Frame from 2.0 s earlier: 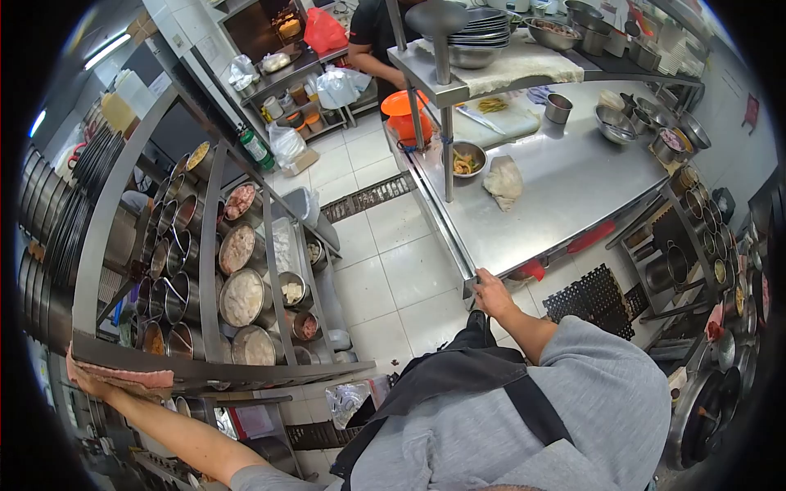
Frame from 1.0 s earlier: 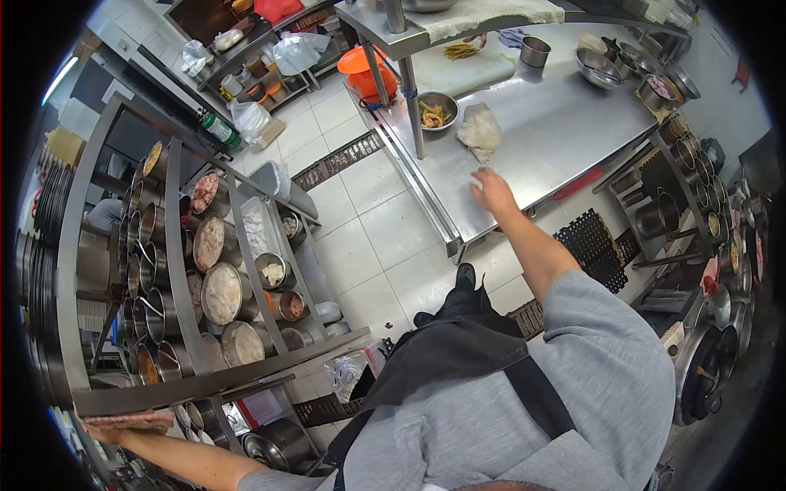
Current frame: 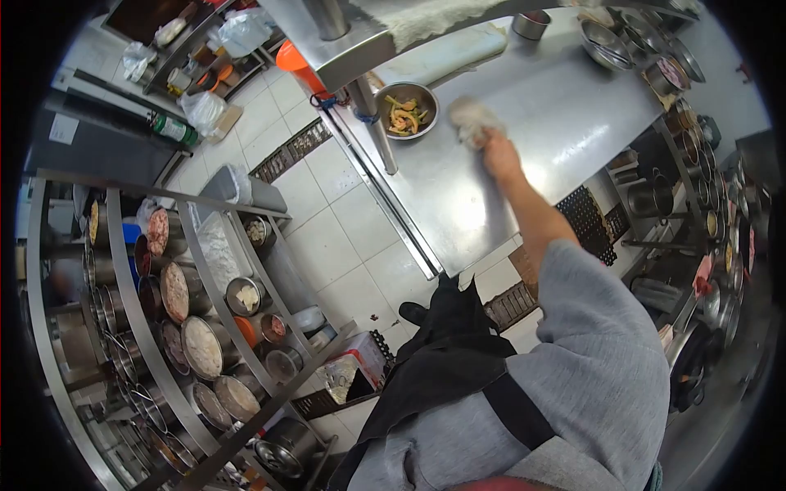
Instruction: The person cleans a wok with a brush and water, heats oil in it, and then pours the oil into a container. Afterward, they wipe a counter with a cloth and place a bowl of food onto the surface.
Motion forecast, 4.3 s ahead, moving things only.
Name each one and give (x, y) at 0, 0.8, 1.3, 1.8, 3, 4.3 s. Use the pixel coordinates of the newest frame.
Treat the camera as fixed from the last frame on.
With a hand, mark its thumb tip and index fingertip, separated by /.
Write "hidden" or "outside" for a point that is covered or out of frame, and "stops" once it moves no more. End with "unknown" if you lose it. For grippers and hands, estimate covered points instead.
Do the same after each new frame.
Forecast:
beige wiping cloth: (474, 122) (467, 155) (488, 148) (519, 138) (500, 167) (488, 209)
right hand: (484, 141)/(480, 133) (485, 191)/(469, 177) unknown

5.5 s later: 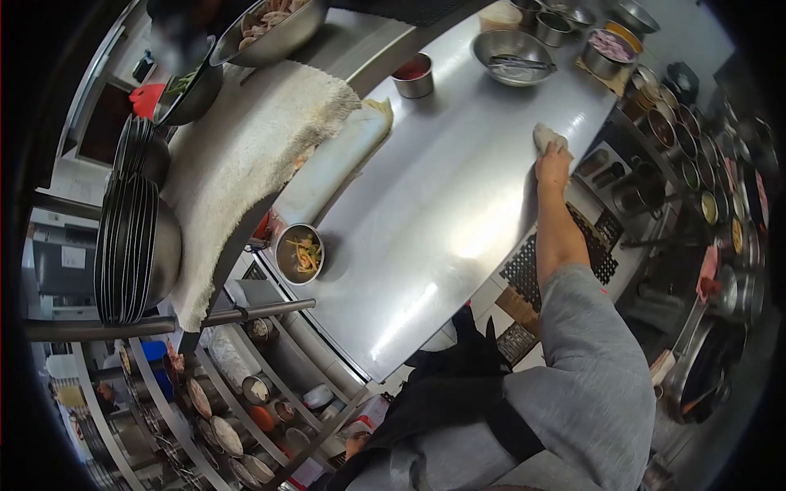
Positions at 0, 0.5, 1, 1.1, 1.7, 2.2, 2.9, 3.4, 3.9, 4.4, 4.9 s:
beige wiping cloth: (548, 139) (414, 159) (361, 243) (372, 207) (340, 245) (354, 260) (374, 282) (382, 285) (428, 255) (417, 278) (369, 249)
small steel bowl of shrimp and vegetables: (300, 254) (300, 254) (300, 254) (300, 254) (345, 369) (349, 421) (387, 415) (415, 373) (411, 385) (414, 390) (417, 372)
left hand: (366, 435)/(363, 433) (379, 417)/(375, 413) (321, 343)/(330, 341) (310, 303)/(320, 302) (344, 392)/(343, 387) (363, 442)/(359, 440) (393, 431)/(391, 430) (413, 387)/(408, 391) (408, 398)/(402, 403) (410, 403)/(405, 406) (417, 390)/(415, 394)
right hand: (546, 152)/(554, 139) (424, 170)/(412, 157) (362, 257)/(350, 250) (369, 233)/(359, 222) (330, 244)/(317, 239) (286, 250)/(276, 252) (351, 281)/(338, 290) (384, 311)/(365, 312) (431, 294)/(413, 286) (419, 310)/(404, 299) (378, 260)/(366, 259)

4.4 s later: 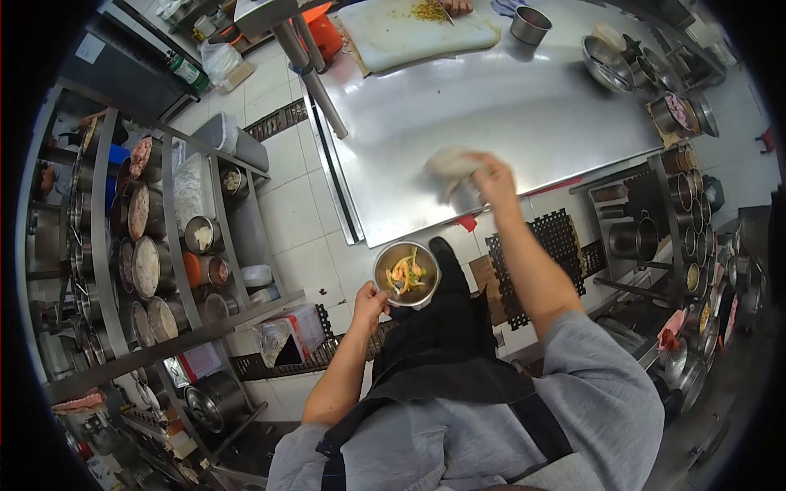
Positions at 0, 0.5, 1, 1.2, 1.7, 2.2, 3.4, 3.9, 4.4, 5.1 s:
beige wiping cloth: (453, 169) (412, 129) (532, 177) (609, 195) (628, 173) (610, 157) (457, 84) stops
small steel bowl of shrimp and vegetables: (407, 274) (418, 256) (456, 252) (472, 246) (494, 246) (523, 242) (377, 99) stops
left hand: (391, 291)/(384, 292) (406, 278)/(401, 282) (433, 271)/(431, 269) (449, 261)/(447, 259) (478, 253)/(469, 254) (505, 248)/(494, 250) (380, 124)/(383, 129) (501, 216)/(497, 213) (437, 271)/(435, 269) (379, 326)/(379, 323)
right hand: (474, 173)/(464, 157) (437, 126)/(426, 120) (569, 176)/(565, 167) (610, 197)/(613, 192) (643, 169)/(647, 166) (629, 163)/(628, 154) (535, 248)/(534, 245) (543, 253)/(544, 259) (526, 244)/(522, 241) (415, 253)/(409, 245)

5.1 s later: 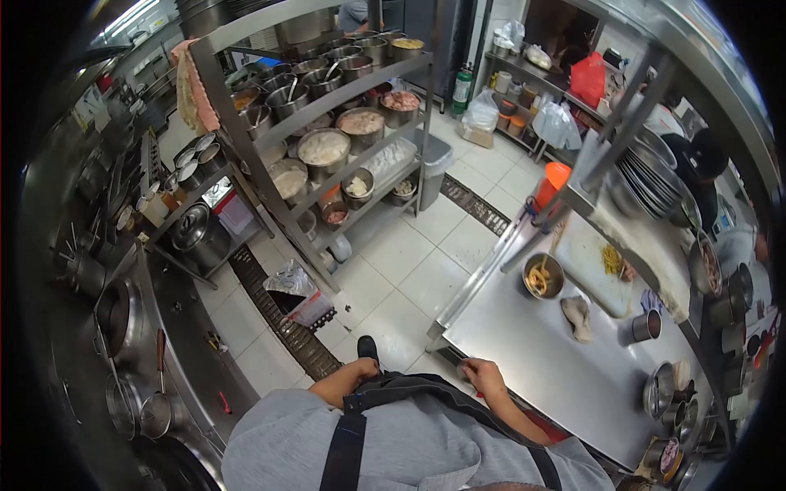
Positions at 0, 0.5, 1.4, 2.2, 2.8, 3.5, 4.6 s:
left hand: (373, 372)/(373, 370) (296, 335)/(294, 334) (370, 163)/(372, 161) outside outside outside outside
right hand: (464, 367)/(466, 360) (430, 306)/(432, 299) (436, 278)/(442, 284) (441, 270)/(443, 279) (503, 157)/(510, 154) (551, 141)/(551, 139) (552, 149)/(556, 158)

